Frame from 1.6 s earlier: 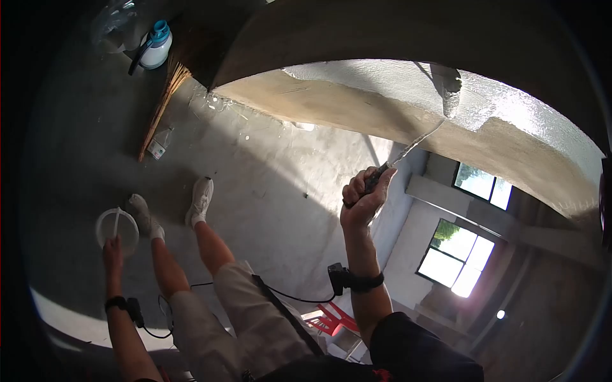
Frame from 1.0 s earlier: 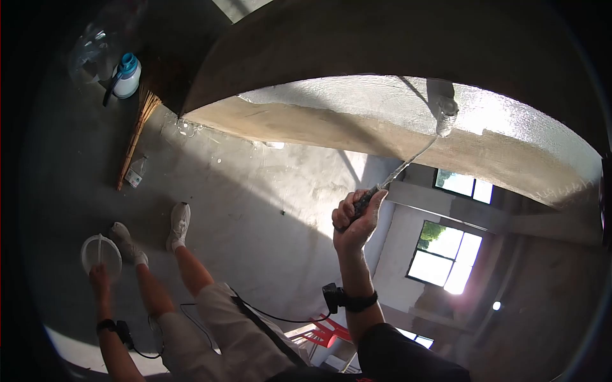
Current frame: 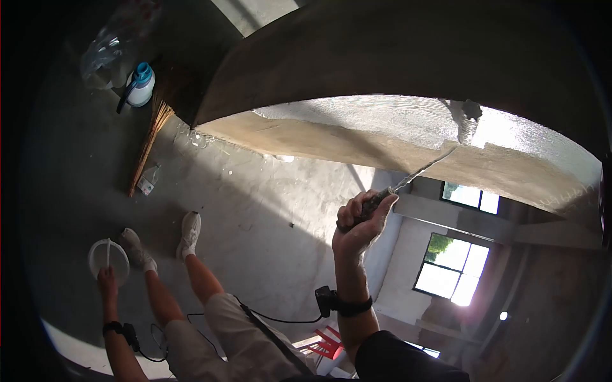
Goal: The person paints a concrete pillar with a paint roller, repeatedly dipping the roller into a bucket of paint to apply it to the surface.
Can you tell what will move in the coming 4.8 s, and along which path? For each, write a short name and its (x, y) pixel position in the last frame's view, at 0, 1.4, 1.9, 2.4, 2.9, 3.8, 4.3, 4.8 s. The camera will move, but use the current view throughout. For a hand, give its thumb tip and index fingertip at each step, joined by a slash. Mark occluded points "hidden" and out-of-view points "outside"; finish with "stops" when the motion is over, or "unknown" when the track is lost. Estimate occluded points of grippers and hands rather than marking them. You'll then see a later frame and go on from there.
paint roller with dark handle: (422, 170) (243, 151) (255, 154) (353, 168) (266, 160) (294, 164) (250, 158) (294, 165)
small white paint bucket: (109, 263) (110, 262) (110, 258) (112, 255) (112, 252) (114, 246) (106, 248) (102, 248)
left hand: (109, 265)/(108, 272) (108, 267)/(106, 274) (109, 264)/(108, 271) (113, 261)/(111, 268) (113, 258)/(110, 266) (115, 249)/(112, 258) (107, 252)/(104, 261) (105, 253)/(102, 260)
right hand: (398, 198)/(368, 201) (239, 175)/(230, 192) (252, 180)/(247, 198) (339, 202)/(316, 211) (263, 181)/(250, 195) (300, 191)/(289, 208) (252, 170)/(252, 186) (302, 189)/(289, 207)

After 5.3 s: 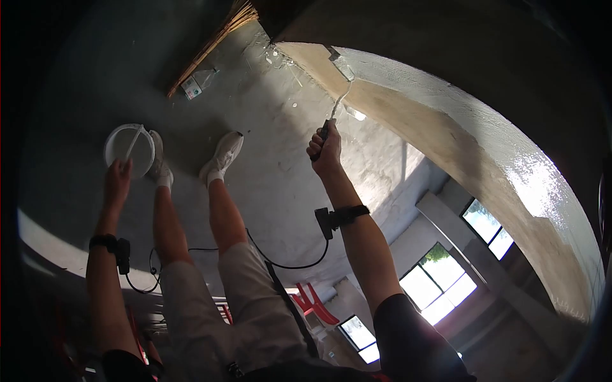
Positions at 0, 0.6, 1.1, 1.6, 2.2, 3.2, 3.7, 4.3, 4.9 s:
paint roller with dark handle: (338, 100) (375, 126) (339, 100) (362, 112) (325, 91) (356, 109) (335, 102) (328, 97) (410, 145)
small white paint bucket: (129, 151) (124, 151) (128, 151) (131, 147) (129, 147) (132, 143) (142, 144) (153, 132) (153, 135)
left hand: (130, 159)/(123, 167) (127, 157)/(120, 164) (130, 156)/(124, 163) (135, 152)/(128, 159) (133, 153)/(124, 160) (138, 150)/(130, 157) (144, 150)/(134, 156) (155, 140)/(144, 148) (159, 140)/(149, 147)
right hand: (337, 118)/(325, 134) (368, 151)/(348, 162) (335, 117)/(326, 133) (354, 140)/(334, 151) (318, 109)/(303, 124) (345, 133)/(326, 147) (322, 120)/(307, 132) (323, 110)/(312, 121) (408, 177)/(393, 192)

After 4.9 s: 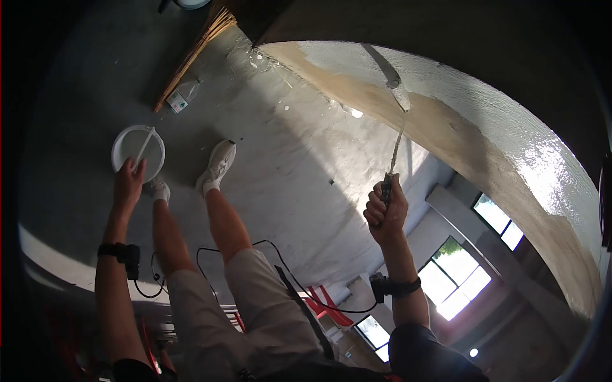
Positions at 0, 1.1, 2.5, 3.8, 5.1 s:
paint roller with dark handle: (399, 139) (532, 280) hidden hidden (487, 225)
small white paint bucket: (138, 154) (62, 287) hidden outside outside
left hand: (143, 159)/(136, 165) (56, 292)/(51, 287) unknown
right hand: (399, 176)/(382, 194) (505, 297)/(485, 308) unknown

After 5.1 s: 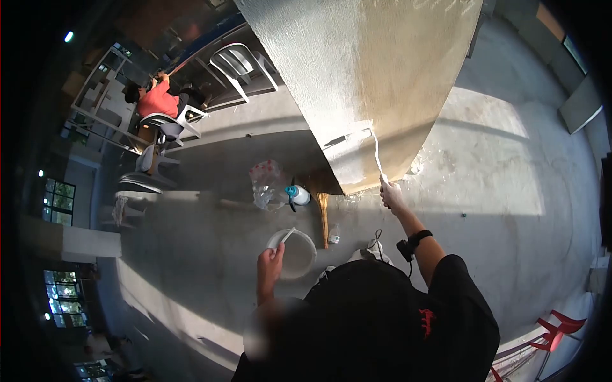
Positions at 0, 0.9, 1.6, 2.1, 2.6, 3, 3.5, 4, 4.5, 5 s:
paint roller with dark handle: (377, 157) (355, 98) (351, 145) (317, 98) (341, 157) (322, 136) (302, 23) (333, 113) (295, 14) outside
small white paint bucket: (291, 253) hidden (292, 255) (287, 259) (286, 260) (283, 262) stops
right hand: (381, 177)/(381, 191) (362, 129)/(358, 145) (361, 170)/(361, 181) (324, 151)/(321, 138) (346, 181)/(347, 195) (326, 167)/(323, 183) (310, 62)/(313, 87) (338, 146)/(338, 158) (306, 57)/(311, 82) outside/(282, 20)

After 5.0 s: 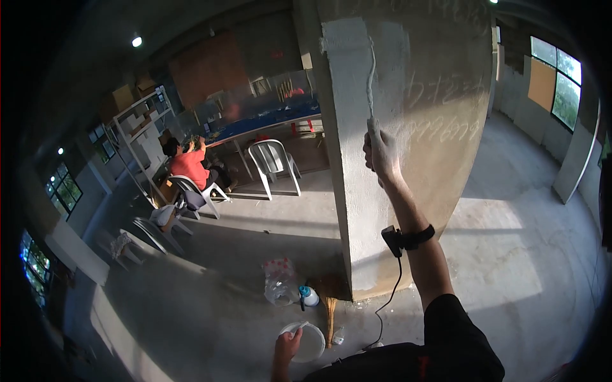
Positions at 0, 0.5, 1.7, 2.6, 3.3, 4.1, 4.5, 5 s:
paint roller with dark handle: (370, 90) (367, 165) (374, 241) (400, 218) (411, 74) (400, 157) (397, 64) (393, 148)
small white paint bucket: (302, 342) (303, 339) (311, 336) (305, 341) (316, 335) (321, 332) (319, 340) (311, 341)
left hand: (300, 330)/(294, 337) (301, 327)/(295, 338) (308, 328)/(305, 332) (300, 335)/(297, 338) (313, 324)/(305, 333) (321, 322)/(310, 330) (315, 328)/(306, 337) (310, 330)/(303, 337)
right hand: (371, 120)/(371, 143) (368, 197)/(366, 213) (378, 264)/(377, 279) (398, 245)/(392, 258) (414, 103)/(412, 126) (403, 190)/(401, 207) (388, 105)/(394, 125) (391, 194)/(393, 190)

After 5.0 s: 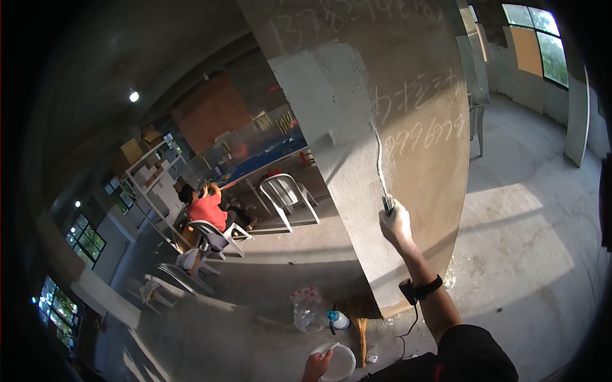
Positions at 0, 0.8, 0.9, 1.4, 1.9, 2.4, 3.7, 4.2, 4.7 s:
paint roller with dark handle: (380, 165) (360, 99) (359, 96) (357, 94) (359, 105) (378, 167) (379, 179) (406, 249) (374, 312)
left hand: (332, 352)/(326, 359) (332, 353)/(326, 361) (331, 353)/(326, 362) (330, 355)/(324, 364) (332, 354)/(325, 361) (333, 353)/(327, 362) (330, 357)/(324, 366) (323, 355)/(319, 366) (318, 345)/(317, 360)
right hand: (386, 212)/(388, 206) (375, 146)/(384, 137) (372, 139)/(380, 132) (367, 143)/(374, 137) (375, 161)/(374, 145) (386, 214)/(389, 204) (389, 220)/(392, 215) (414, 277)/(417, 275) (401, 317)/(401, 310)

